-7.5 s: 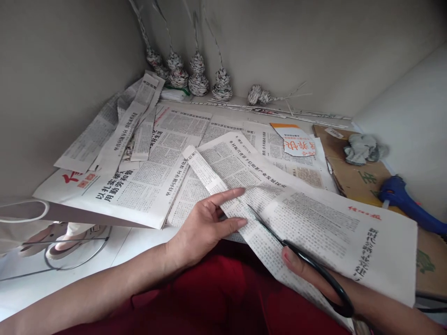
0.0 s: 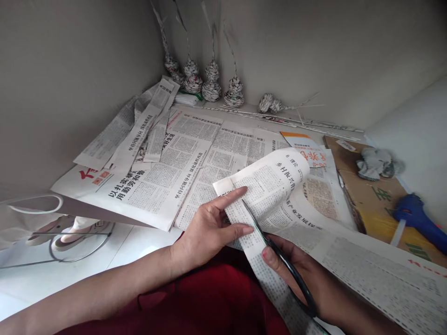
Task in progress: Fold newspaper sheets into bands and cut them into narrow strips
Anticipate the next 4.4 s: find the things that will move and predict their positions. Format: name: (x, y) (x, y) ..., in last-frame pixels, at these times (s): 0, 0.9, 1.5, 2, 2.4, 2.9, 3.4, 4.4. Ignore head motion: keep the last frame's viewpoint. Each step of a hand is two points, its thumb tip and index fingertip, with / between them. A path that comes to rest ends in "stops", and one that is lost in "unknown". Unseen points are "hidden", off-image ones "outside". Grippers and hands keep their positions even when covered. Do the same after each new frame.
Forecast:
black-handled scissors: hidden (268, 245) (266, 239) (265, 237) (263, 236) (253, 224) (230, 200) (405, 203)
newspaper sheet: (318, 233) (319, 232) (318, 230) (317, 230) (316, 229) (312, 222) (288, 195) (292, 219)
folded newspaper strip: (262, 261) (262, 269) (264, 271) (263, 270) (263, 269) (258, 263) (246, 245) (258, 273)
left hand: (257, 231)/(248, 189) (249, 221)/(244, 189) (254, 229)/(243, 183) (251, 224)/(235, 190) (251, 227)/(237, 211) (249, 222)/(237, 203) (230, 199)/(221, 186) (227, 212)/(221, 203)

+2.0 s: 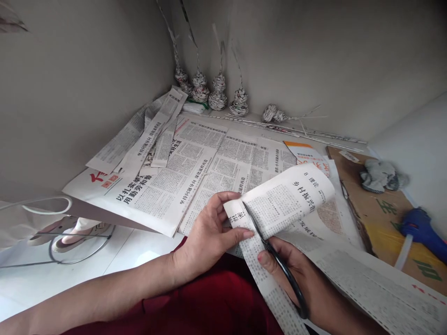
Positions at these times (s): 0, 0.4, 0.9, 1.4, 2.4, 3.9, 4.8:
black-handled scissors: (270, 248) (269, 246) (263, 235) (245, 214) (385, 214) (352, 186) (352, 186)
newspaper sheet: (321, 242) (321, 241) (316, 233) (292, 205) (296, 230) (273, 203) (269, 183)
folded newspaper strip: (267, 281) (267, 280) (262, 274) (250, 255) (262, 285) (247, 261) (253, 267)
left hand: (255, 234)/(239, 198) (255, 236)/(241, 219) (253, 231)/(241, 211) (235, 207)/(225, 193) (232, 220)/(225, 211) (236, 237)/(239, 224) (236, 234)/(241, 223)
right hand: (255, 253)/(257, 262) (253, 253)/(265, 264) (245, 239)/(262, 253) (228, 218)/(242, 227) (357, 204)/(381, 225) (275, 161)/(267, 158) (275, 143)/(268, 135)

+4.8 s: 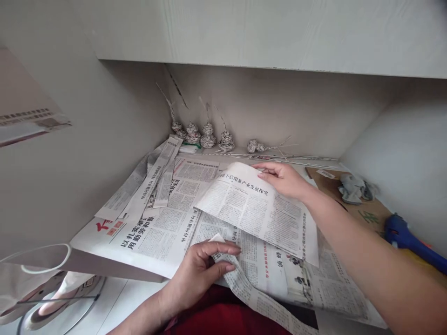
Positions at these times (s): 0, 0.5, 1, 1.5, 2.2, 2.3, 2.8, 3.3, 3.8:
newspaper sheet: (258, 209) (236, 197) (272, 211) (262, 218) (252, 201) (248, 200) (247, 208) stops
folded newspaper strip: (255, 298) (251, 290) (228, 256) (239, 280) (245, 285) (247, 289) (240, 265) (235, 251) (240, 231)
left hand: (235, 265)/(239, 252) (233, 260)/(233, 241) (198, 208)/(196, 187) (216, 244)/(216, 218) (226, 254)/(226, 226) (230, 261)/(230, 233) (214, 231)/(209, 215) (190, 200)/(178, 182) (178, 180)/(180, 178)
right hand: (257, 174)/(250, 168) (251, 169)/(245, 164) (267, 175)/(258, 173) (261, 190)/(263, 189) (270, 173)/(270, 177) (263, 171)/(264, 175) (238, 258)/(232, 236) (288, 309)/(299, 324) (316, 284)/(310, 285)

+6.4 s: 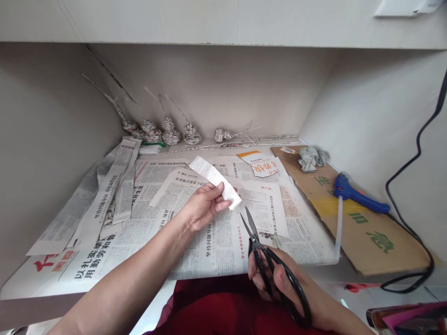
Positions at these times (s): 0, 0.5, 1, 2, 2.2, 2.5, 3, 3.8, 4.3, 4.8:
black-handled scissors: (262, 253) (261, 247) (265, 242) (269, 249) (273, 250) (271, 245) (272, 249) (272, 250) (272, 248) (273, 246)
folded newspaper strip: (213, 177) (218, 179) (225, 186) (226, 194) (231, 198) (233, 202) (236, 209) (241, 219) (248, 229) (250, 231)
left hand: (225, 185)/(229, 185) (230, 191)/(234, 191) (249, 212)/(242, 202) (241, 203)/(236, 195) (246, 211)/(240, 199) (250, 217)/(244, 204) (253, 225)/(248, 209) (242, 205)/(239, 194) (248, 215)/(243, 202) (245, 209)/(240, 200)
right hand: (275, 267)/(256, 278) (268, 253)/(249, 269) (291, 238)/(252, 265) (278, 243)/(264, 283) (278, 238)/(258, 279) (280, 236)/(257, 275) (272, 243)/(262, 277) (270, 249)/(272, 277) unknown

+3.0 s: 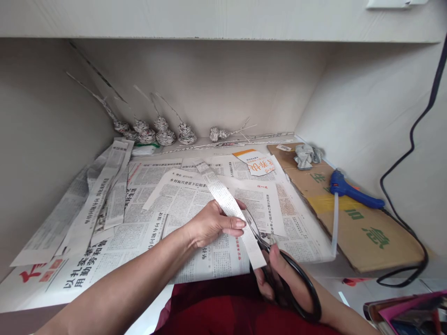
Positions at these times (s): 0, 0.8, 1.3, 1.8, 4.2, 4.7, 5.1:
folded newspaper strip: (232, 209) (237, 220) (245, 229) (246, 232) (244, 230) (242, 230) (245, 233)
left hand: (248, 225)/(244, 209) (238, 206)/(234, 194) (244, 215)/(239, 202) (240, 210)/(236, 200) (243, 212)/(238, 201) (238, 203)/(233, 195) (244, 212)/(239, 202)
right hand: (268, 243)/(259, 278) (266, 249)/(269, 277) unknown

